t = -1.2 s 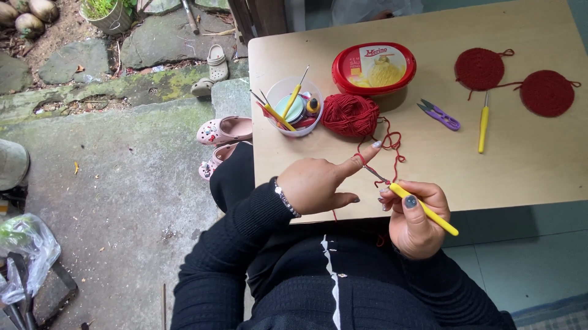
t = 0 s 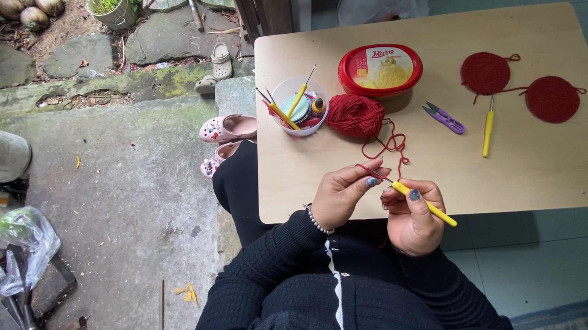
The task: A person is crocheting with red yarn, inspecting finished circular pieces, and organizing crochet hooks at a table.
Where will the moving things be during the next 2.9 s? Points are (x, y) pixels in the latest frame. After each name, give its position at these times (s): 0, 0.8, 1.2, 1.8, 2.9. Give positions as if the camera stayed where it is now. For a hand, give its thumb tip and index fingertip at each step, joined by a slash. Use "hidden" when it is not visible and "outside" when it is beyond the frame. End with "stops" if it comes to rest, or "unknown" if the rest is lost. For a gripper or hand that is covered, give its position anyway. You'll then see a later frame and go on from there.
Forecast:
yellow-handled crochet hook: (415, 198) (409, 201) (409, 202) (408, 206) (404, 205)
red working yarn with starting stitches: (382, 179) (375, 180) (369, 177) stops
left hand: (375, 180)/(380, 160) (375, 184)/(376, 153) (371, 181)/(368, 156) (375, 186)/(366, 150) (368, 187)/(363, 151)
right hand: (412, 193)/(406, 181) (408, 196)/(400, 184) (407, 198)/(398, 185) (403, 199)/(396, 185) (399, 199)/(390, 186)

